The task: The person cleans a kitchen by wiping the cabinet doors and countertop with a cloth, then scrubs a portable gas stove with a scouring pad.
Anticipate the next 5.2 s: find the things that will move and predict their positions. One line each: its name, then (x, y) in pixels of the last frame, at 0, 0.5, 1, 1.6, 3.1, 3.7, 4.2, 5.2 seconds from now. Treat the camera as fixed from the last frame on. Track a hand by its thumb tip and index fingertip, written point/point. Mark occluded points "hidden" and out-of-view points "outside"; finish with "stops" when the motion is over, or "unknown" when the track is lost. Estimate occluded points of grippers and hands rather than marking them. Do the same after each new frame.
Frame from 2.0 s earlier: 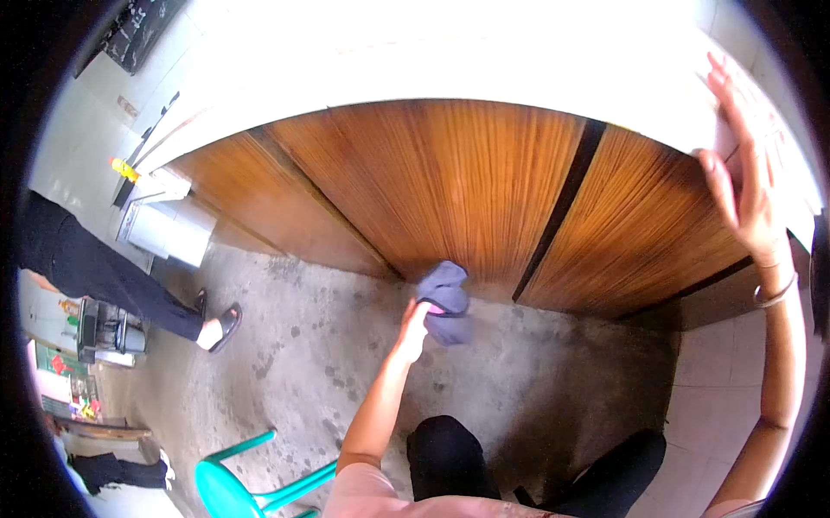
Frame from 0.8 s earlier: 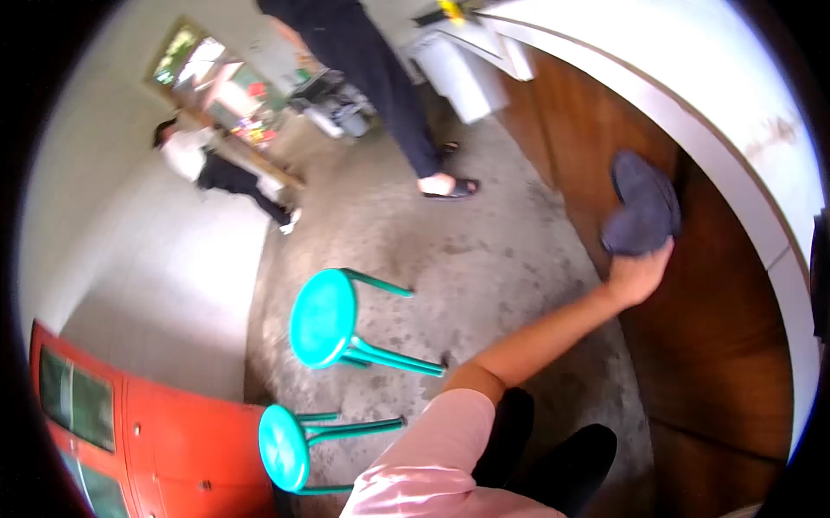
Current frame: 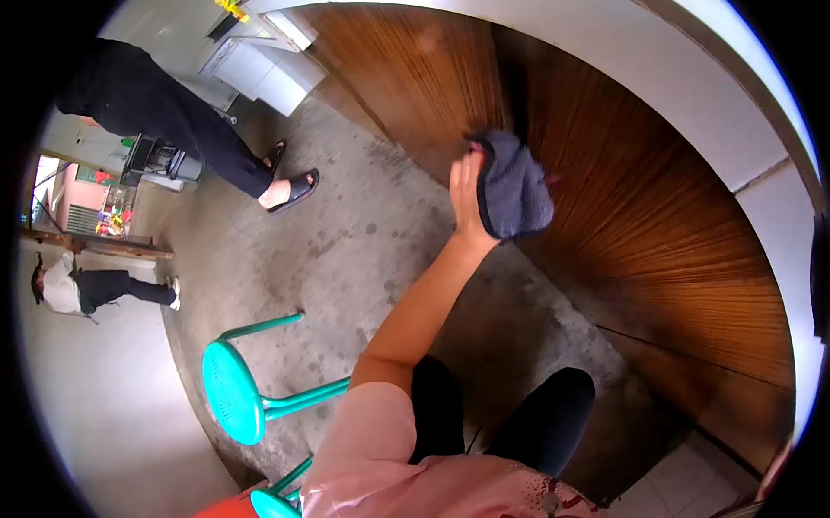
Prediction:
grey and pink cleaning cloth: (511, 188) (434, 117) (292, 23) (385, 58) (522, 245) (480, 94) (497, 87) (486, 89)
left hand: (523, 178)/(509, 157) (470, 159)/(452, 116) (297, 24)/(301, 18) (386, 60)/(372, 49) (497, 216)/(520, 213) (545, 133)/(518, 87) (533, 147)/(506, 125) (522, 111)/(476, 98)

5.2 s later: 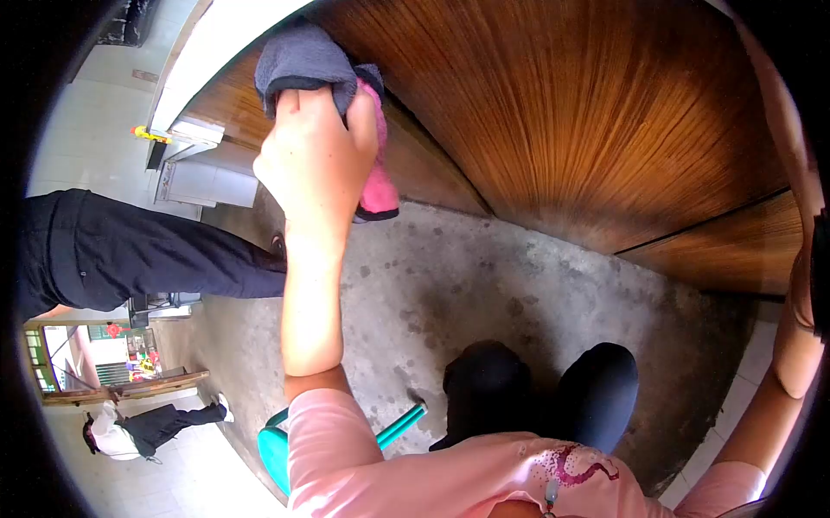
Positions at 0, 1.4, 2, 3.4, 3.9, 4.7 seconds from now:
grey and pink cleaning cloth: (324, 84) (357, 148) (528, 208) (610, 257) (550, 226) (676, 287)
left hand: (360, 81)/(325, 96) (337, 156)/(327, 131) (519, 196)/(503, 175) (515, 311)/(522, 312) (518, 313)/(525, 314) (532, 317)/(535, 318)

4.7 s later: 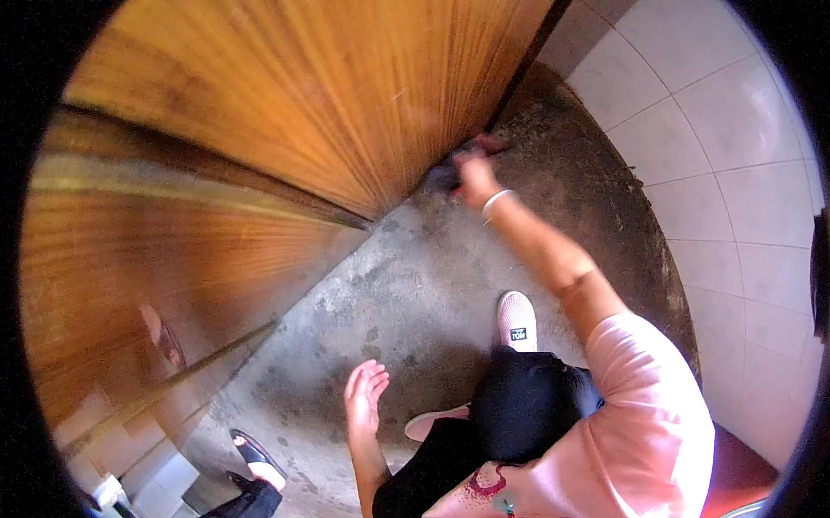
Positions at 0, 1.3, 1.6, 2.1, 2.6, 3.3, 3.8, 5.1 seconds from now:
grey and pink cleaning cloth: (454, 166) (426, 146) hidden (517, 128) (557, 91) (622, 33) hidden hidden
left hand: (363, 366)/(371, 359) (374, 336)/(382, 327) (331, 340)/(334, 330) unknown
right hand: (451, 153)/(463, 143) (459, 162)/(421, 161) unknown

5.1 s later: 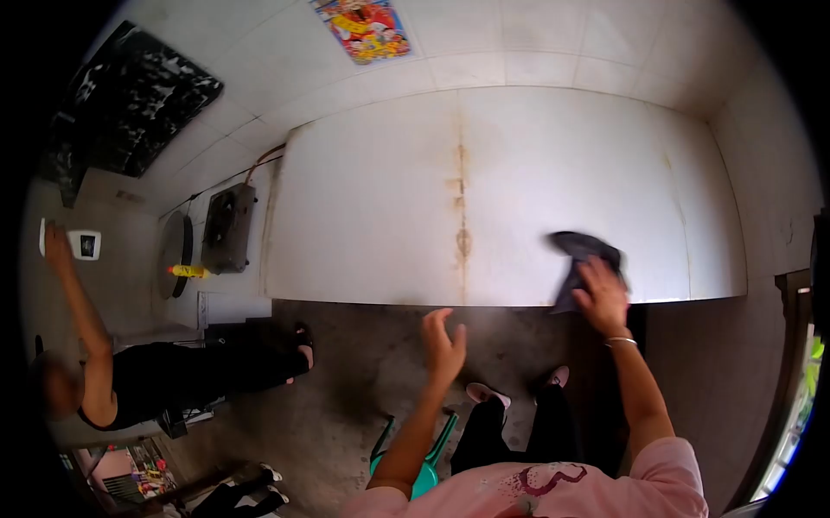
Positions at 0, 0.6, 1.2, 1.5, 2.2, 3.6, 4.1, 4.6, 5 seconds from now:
grey and pink cleaning cloth: (584, 262) (557, 132) (308, 140) (293, 203) (346, 140) (291, 226) (370, 274) (601, 308) (378, 235)
left hand: (460, 324)/(450, 310) (318, 258)/(300, 255) (318, 259)/(300, 260) (317, 258)/(298, 258) (315, 262)/(297, 259) (314, 265)/(300, 264) (354, 339)/(345, 339) (361, 360)/(360, 356) (338, 350)/(342, 347)
right hand: (578, 289)/(584, 262) (539, 130)/(539, 112) (288, 152)/(280, 145) (291, 232)/(279, 230) (321, 173)/(316, 166) (279, 248)/(268, 241) (380, 311)/(355, 293) (585, 293)/(582, 271) (385, 255)/(381, 231)

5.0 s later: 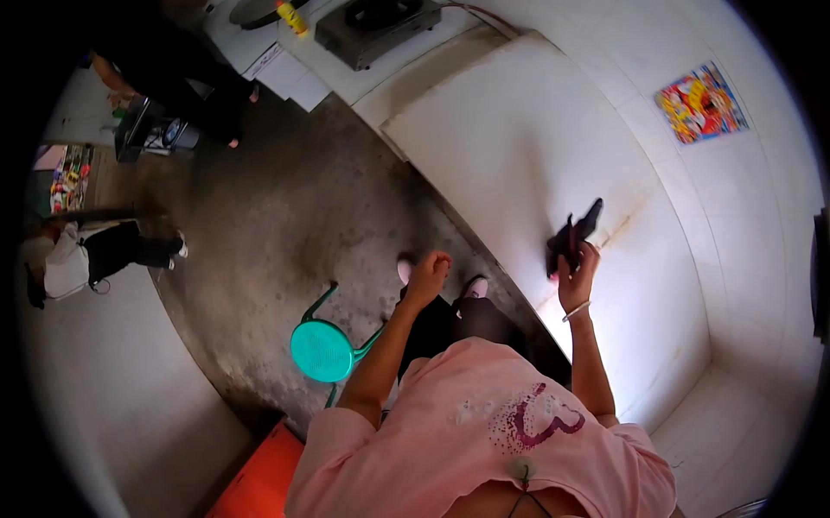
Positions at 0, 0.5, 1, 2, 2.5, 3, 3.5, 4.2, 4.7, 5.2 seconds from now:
grey and pink cleaning cloth: (572, 240) (452, 158) (423, 135) (436, 141) (519, 228) (518, 234) (525, 244) stops
left hand: (444, 259)/(447, 257) (344, 239)/(347, 239) (350, 227)/(353, 228) (358, 220)/(361, 222) (331, 241)/(334, 244) (333, 248)/(336, 253) (319, 254)/(321, 260) (327, 249)/(326, 258) stops
right hand: (562, 256)/(576, 241) (431, 175)/(419, 155) (403, 140)/(390, 127) (417, 148)/(400, 132) (521, 205)/(518, 183) (507, 216)/(528, 189) (505, 225)/(539, 206) stops

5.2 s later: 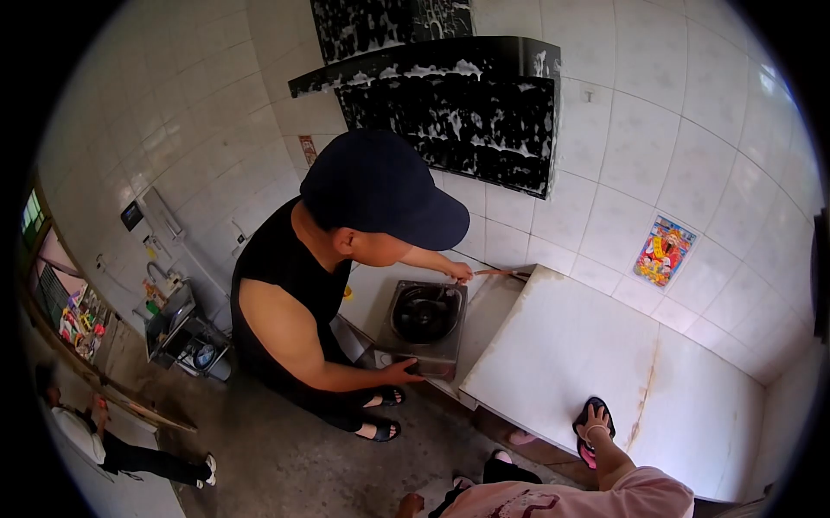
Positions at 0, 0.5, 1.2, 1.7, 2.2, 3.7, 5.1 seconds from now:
grey and pink cleaning cloth: (594, 430) (593, 430) (590, 431) (590, 432) (616, 458) (609, 490) outside
left hand: (421, 494)/(419, 500) (421, 499)/(420, 504) (421, 501)/(422, 509) (421, 497)/(422, 499) (435, 488)/(436, 488) outside outside

